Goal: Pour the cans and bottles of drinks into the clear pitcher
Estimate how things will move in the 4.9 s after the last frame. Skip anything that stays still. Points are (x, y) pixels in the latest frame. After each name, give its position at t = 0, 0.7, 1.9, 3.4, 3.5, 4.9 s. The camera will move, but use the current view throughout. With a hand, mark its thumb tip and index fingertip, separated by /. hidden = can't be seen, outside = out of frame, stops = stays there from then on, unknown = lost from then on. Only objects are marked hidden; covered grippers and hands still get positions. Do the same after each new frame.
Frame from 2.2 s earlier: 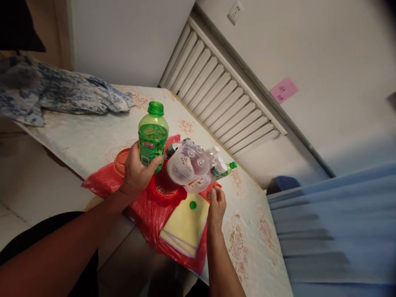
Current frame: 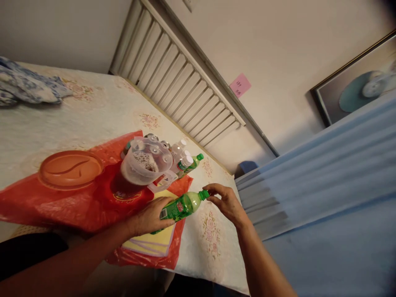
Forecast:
green plastic tea bottle: (180, 207) (180, 207) (186, 208) (205, 178) stops
green bottle cap: (205, 194) (203, 194) (208, 199) (217, 172) stops
left hand: (171, 219)/(177, 201) (171, 220)/(178, 201) (174, 226)/(182, 202) (172, 221)/(178, 216) stops
right hand: (205, 196)/(203, 192) (203, 195)/(201, 192) (177, 221)/(182, 211) (198, 185)/(202, 183) (197, 186)/(200, 184) (192, 186)/(198, 184)

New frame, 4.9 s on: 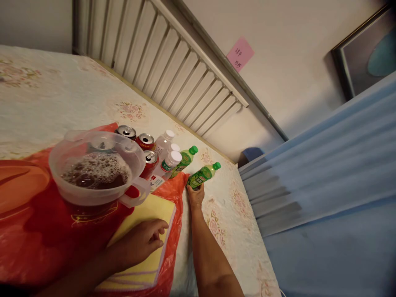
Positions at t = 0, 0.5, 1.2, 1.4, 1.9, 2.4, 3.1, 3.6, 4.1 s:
green plastic tea bottle: (183, 161) (183, 161) (183, 161) (183, 161) (183, 161) (183, 161) (188, 173) (174, 227) (163, 241)
green bottle cap: (194, 150) (194, 150) (194, 150) (194, 150) (194, 150) (194, 150) (207, 158) (203, 207) (196, 218)
left hand: (157, 241)/(167, 233) (158, 240)/(168, 231) (158, 240)/(168, 230) (158, 240)/(168, 230) (158, 240)/(167, 230) (157, 242)/(167, 232) (156, 240)/(166, 227) (159, 248)/(166, 209) (150, 263)/(164, 234)
right hand: (189, 185)/(195, 181) (189, 184)/(195, 181) (189, 184)/(196, 180) (189, 184)/(196, 180) (191, 186)/(201, 182) (185, 175)/(196, 168) (189, 170)/(202, 163) (175, 237)/(188, 209) (192, 223)/(198, 202)

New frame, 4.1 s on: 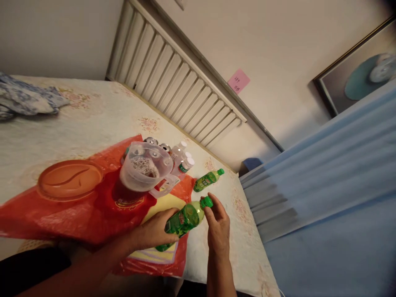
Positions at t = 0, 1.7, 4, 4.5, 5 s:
green plastic tea bottle: (183, 222) (171, 245) hidden hidden hidden
green bottle cap: (208, 202) (164, 213) (161, 215) stops
clear plastic pitcher: (141, 172) (141, 172) (202, 202) (201, 200) (201, 199)
left hand: (174, 237)/(182, 219) (156, 268)/(171, 240) unknown
right hand: (205, 206)/(208, 194) (162, 209)/(164, 213) (238, 179)/(244, 199) (233, 173)/(241, 194) (229, 171)/(238, 189)

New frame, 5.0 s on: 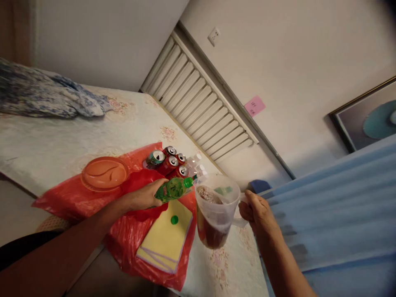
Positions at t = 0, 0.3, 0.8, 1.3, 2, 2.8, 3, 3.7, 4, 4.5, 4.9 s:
right hand: (245, 189)/(252, 208) (243, 188)/(251, 206) (243, 187)/(251, 204) (243, 185)/(252, 202) (242, 185)/(252, 201) (241, 184)/(252, 200) (241, 184)/(252, 201) (240, 184)/(251, 200) (240, 184)/(251, 200) (240, 187)/(248, 205) (244, 197)/(248, 218)

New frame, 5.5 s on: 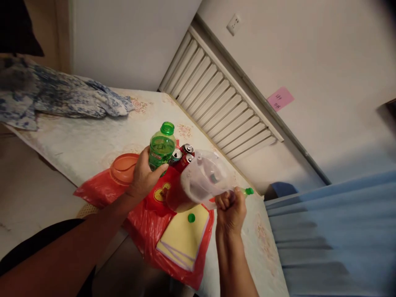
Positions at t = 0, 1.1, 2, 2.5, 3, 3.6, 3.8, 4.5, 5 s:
green plastic tea bottle: (161, 151) (155, 176) (201, 272) (203, 279) (206, 284) (205, 281) (204, 281) (223, 270) (239, 259)
green bottle cap: (191, 218) (193, 218) (257, 274) (269, 292) outside outside outside (250, 251) (266, 248)
clear plastic pitcher: (198, 181) (184, 178) stops
left hand: (166, 163)/(158, 148) (165, 189)/(152, 171) outside/(198, 251) outside/(200, 259) outside/(205, 265) outside/(203, 263) outside/(202, 262) (215, 296)/(218, 250) (225, 283)/(229, 241)
right hand: (236, 186)/(234, 202) (191, 220)/(196, 209) (245, 273)/(244, 255) (255, 289)/(258, 270) outside/(263, 278) (260, 296)/(258, 287) (257, 295)/(255, 287) (232, 296)/(233, 260) (241, 273)/(241, 256)

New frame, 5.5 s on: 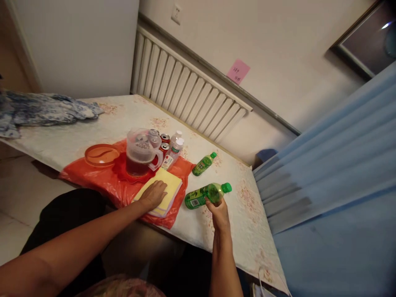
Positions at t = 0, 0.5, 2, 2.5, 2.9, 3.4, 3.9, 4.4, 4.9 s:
green plastic tea bottle: (205, 196) (208, 188) (211, 178) (210, 177) (210, 175) stops
green bottle cap: (227, 187) (224, 177) (221, 169) (221, 168) (221, 166) stops
right hand: (206, 199)/(210, 192) (209, 187)/(213, 184) (202, 182)/(209, 182) (204, 183)/(210, 179) (204, 181)/(210, 178) stops

